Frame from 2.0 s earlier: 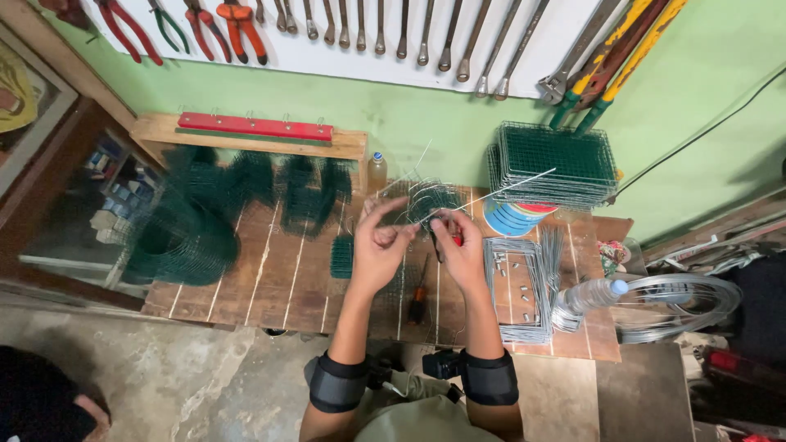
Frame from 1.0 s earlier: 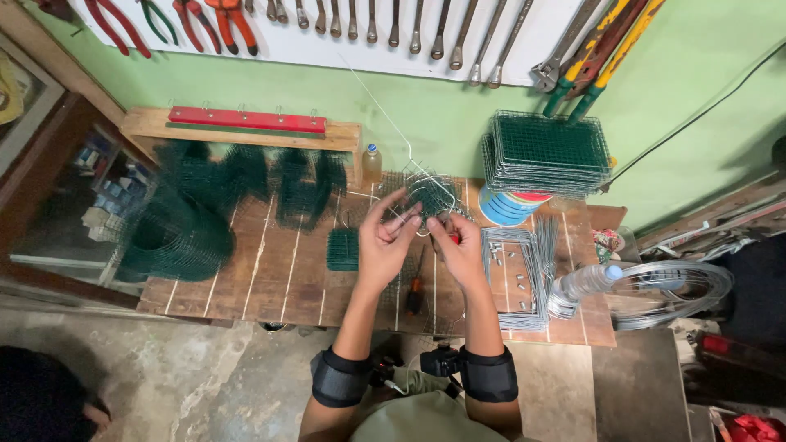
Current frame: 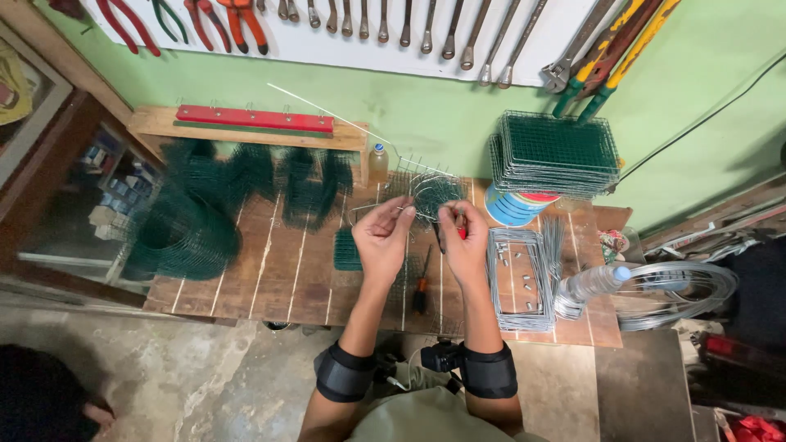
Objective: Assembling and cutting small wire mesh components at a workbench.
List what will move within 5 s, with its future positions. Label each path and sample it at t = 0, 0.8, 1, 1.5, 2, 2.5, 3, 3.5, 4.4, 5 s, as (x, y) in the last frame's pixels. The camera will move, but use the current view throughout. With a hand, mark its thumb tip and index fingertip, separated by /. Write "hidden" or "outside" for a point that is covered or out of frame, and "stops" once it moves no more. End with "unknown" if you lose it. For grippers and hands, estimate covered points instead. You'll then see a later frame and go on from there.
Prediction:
bent wire frame with small mesh panel: (419, 192) (412, 184) (413, 181) (410, 185) (409, 186) (412, 204) (421, 193) (425, 199) (419, 196) (424, 207)
small red-handled pliers: (462, 228) (434, 233) (425, 231) (421, 233) (422, 235) (419, 233) (444, 225) (445, 227) (447, 224) (451, 216)
left hand: (410, 211)/(406, 198) (396, 214)/(389, 186) (399, 212)/(382, 179) (404, 217)/(389, 185) (404, 217)/(389, 186) (398, 218)/(408, 204) (415, 229)/(402, 187) (417, 233)/(408, 192) (412, 230)/(403, 189) (417, 236)/(410, 189)
right hand: (443, 212)/(444, 212) (419, 239)/(418, 226) (423, 223)/(413, 232) (425, 219)/(417, 237) (422, 221)/(420, 241) (418, 221)/(416, 242) (427, 227)/(429, 211) (428, 233)/(431, 219) (427, 236)/(430, 212) (436, 244)/(439, 217)

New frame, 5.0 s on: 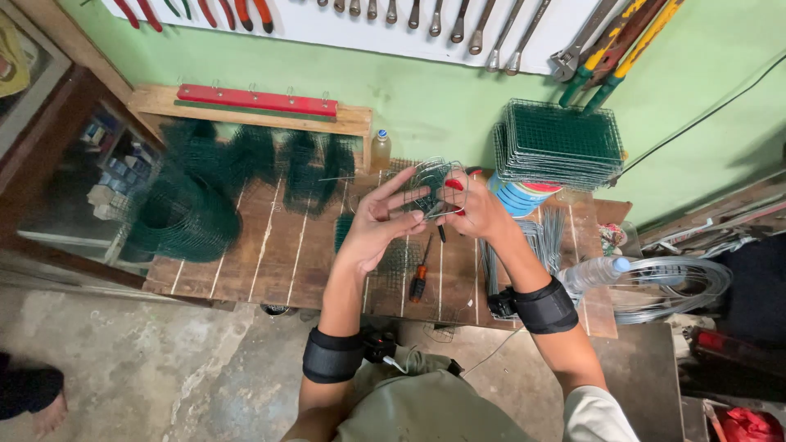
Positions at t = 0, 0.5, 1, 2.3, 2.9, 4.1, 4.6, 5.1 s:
bent wire frame with small mesh panel: (426, 188) (425, 184) (421, 175) (417, 167) (389, 171) (356, 175) (371, 163) (358, 170)
small red-handled pliers: (452, 199) (450, 205) (458, 213) (457, 202) (424, 208) (390, 215) (401, 205) (383, 204)
left hand: (418, 216)/(413, 169) (415, 213)/(402, 163) (411, 205)/(392, 157) (395, 203)/(393, 172) (364, 196)/(364, 172) (332, 199)/(330, 176) (330, 207)/(314, 201) (326, 201)/(328, 178)
right hand: (436, 226)/(440, 199) (427, 221)/(443, 203) (435, 211)/(441, 201) (441, 184)/(435, 199) (410, 189)/(407, 201) (373, 194)/(374, 210) (388, 189)/(380, 200) (367, 191)/(365, 207)

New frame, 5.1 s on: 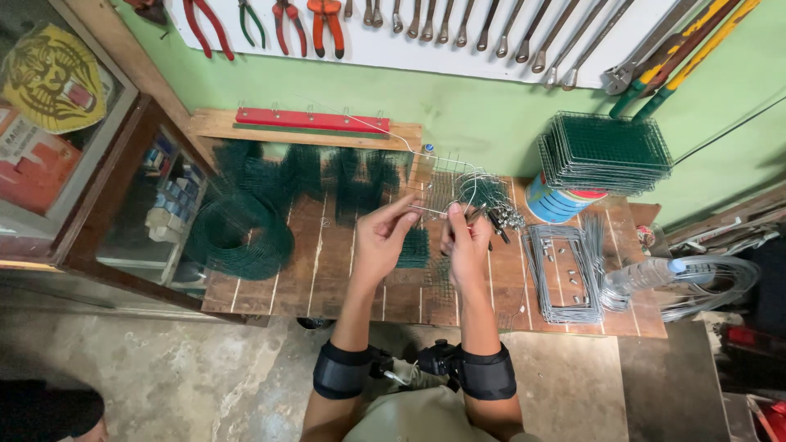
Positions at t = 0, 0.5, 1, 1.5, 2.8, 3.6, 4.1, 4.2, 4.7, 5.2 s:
bent wire frame with small mesh panel: (445, 187) (431, 191) (430, 191) (427, 194) stops
small red-handled pliers: (470, 219) (454, 229) (455, 231) (453, 233) (454, 237) (451, 237) (451, 237) (449, 238) (454, 229) (454, 225)
left hand: (412, 216)/(413, 194) (402, 211)/(398, 197) (403, 215)/(394, 193) (400, 212)/(384, 199) (404, 215)/(390, 196) (401, 214)/(386, 202) (403, 216)/(392, 202) (401, 215)/(390, 203) (410, 224)/(412, 205) (416, 230)/(410, 195)
right hand: (455, 207)/(451, 222) (439, 211)/(436, 223) (440, 213)/(438, 224) (436, 216)/(433, 229) (436, 218)/(440, 235) (433, 221)/(431, 236) (434, 220)/(430, 232) (432, 221)/(427, 232) (441, 218)/(430, 230) (439, 215)/(432, 229)

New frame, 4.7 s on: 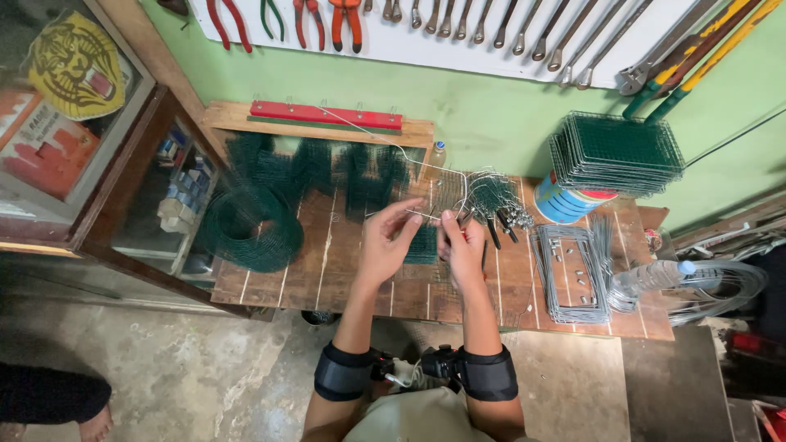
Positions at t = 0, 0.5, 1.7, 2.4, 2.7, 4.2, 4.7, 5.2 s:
bent wire frame with small mesh panel: (437, 194) (434, 192) (435, 196) (432, 194) (426, 197) (418, 193) (418, 191) (424, 192)
small red-handled pliers: (462, 225) (462, 221) (455, 237) stops
left hand: (418, 219)/(421, 201) (424, 226)/(418, 191) (418, 217)/(411, 195) (416, 217)/(409, 190) stops
right hand: (449, 214)/(437, 225) (447, 210)/(439, 225) (434, 220)/(428, 230) (433, 219)/(427, 231) (429, 223)/(426, 231) (422, 230)/(457, 193) (422, 230)/(429, 216) (424, 226)/(433, 214)

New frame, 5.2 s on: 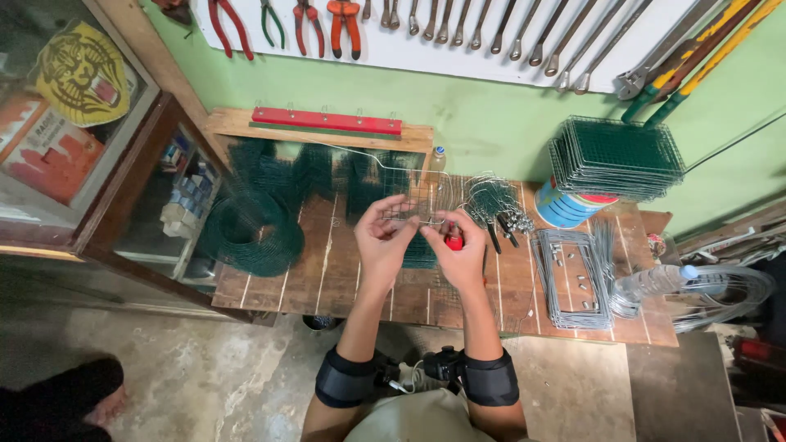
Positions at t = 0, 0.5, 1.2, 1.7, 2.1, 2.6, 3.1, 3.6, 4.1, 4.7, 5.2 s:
bent wire frame with small mesh panel: (424, 196) (424, 196) (416, 195) (419, 199) (428, 203) (428, 206) (433, 203) (433, 205) (413, 195) (410, 202) (408, 202)
left hand: (415, 219)/(403, 198) (418, 220)/(408, 202) (409, 219)/(397, 201) (411, 223)/(402, 203) (413, 226)/(409, 208) (414, 224)/(408, 209) (423, 228)/(417, 206) (422, 230)/(417, 210) (408, 221)/(394, 194) (418, 229)/(381, 178) (414, 236)/(376, 174)
right hand: (424, 231)/(432, 218) (429, 223)/(429, 227) (425, 226)/(429, 225) (428, 224)/(428, 227) (432, 227)/(430, 223) (427, 228)/(430, 228) (434, 232)/(442, 227) (434, 229)/(439, 228) (443, 219)/(433, 214) (437, 225)/(429, 224) (434, 226)/(428, 224)

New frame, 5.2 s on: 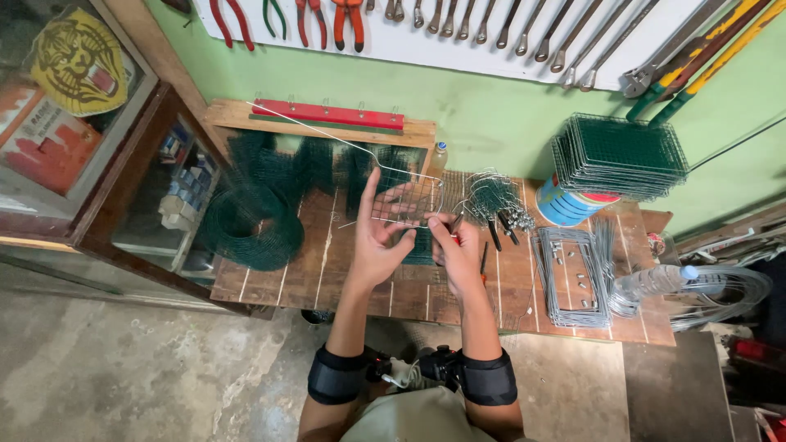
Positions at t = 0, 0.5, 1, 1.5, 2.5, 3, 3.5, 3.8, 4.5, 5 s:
bent wire frame with small mesh panel: (408, 198) (410, 202) (412, 225) (421, 178) (414, 180) (412, 181) (412, 182) (414, 179) (408, 176) (413, 184)
small red-handled pliers: (456, 232) (460, 228) (467, 227) (481, 217) (472, 226) (471, 227) (473, 227) (472, 223) (470, 223) (474, 233)
left hand: (413, 232)/(376, 169) (404, 221)/(357, 171) (397, 208)/(387, 186) (411, 221)/(404, 190) (400, 209)/(392, 189) (396, 205)/(392, 193) (399, 204)/(392, 202) (399, 204)/(398, 193) (403, 214)/(392, 179) (406, 215)/(394, 186)
right hand: (434, 222)/(427, 220) (440, 219)/(441, 202) (446, 219)/(447, 230) (462, 206)/(454, 212) (451, 214)/(447, 221) (450, 215)/(445, 218) (453, 214)/(450, 218) (454, 211)/(450, 216) (450, 210)/(445, 218) (454, 222)/(449, 223)

